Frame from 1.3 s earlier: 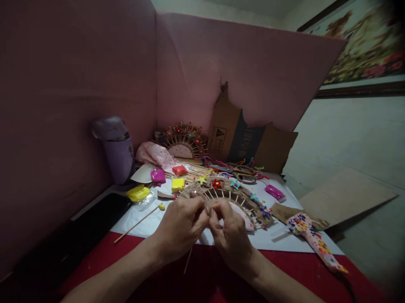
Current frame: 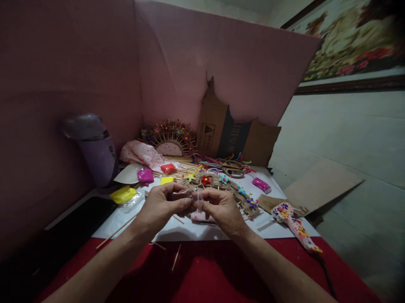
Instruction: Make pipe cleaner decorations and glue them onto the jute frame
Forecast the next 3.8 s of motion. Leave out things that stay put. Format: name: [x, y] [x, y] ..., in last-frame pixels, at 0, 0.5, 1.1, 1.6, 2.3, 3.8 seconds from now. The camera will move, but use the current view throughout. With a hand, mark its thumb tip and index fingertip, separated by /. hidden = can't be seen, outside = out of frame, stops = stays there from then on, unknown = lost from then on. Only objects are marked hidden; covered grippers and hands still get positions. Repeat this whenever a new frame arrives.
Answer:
small clear plastic packet of brown clay: [186, 200] [186, 201] [185, 202] [185, 201] [182, 198] [180, 186]
left hand: [198, 201]/[190, 194] [195, 198]/[189, 195] [196, 199]/[189, 196] [195, 199]/[190, 196] [193, 197]/[187, 195] [186, 187]/[182, 177]
right hand: [193, 203]/[193, 200] [200, 192]/[200, 196] [201, 192]/[200, 197] [200, 194]/[199, 197] [226, 176]/[226, 176] [207, 186]/[203, 185]

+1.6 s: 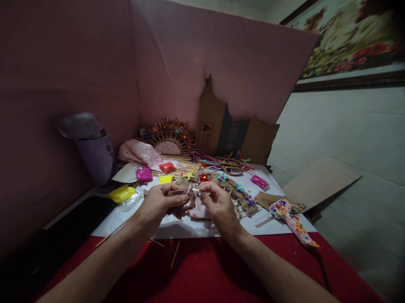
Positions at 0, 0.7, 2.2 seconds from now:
small clear plastic packet of brown clay: [184, 199] [180, 196] [178, 184]
left hand: [193, 197]/[188, 194] [191, 195]/[185, 193] [184, 185]/[180, 175]
right hand: [199, 192]/[197, 195] [224, 174]/[224, 174] [204, 184]/[201, 183]

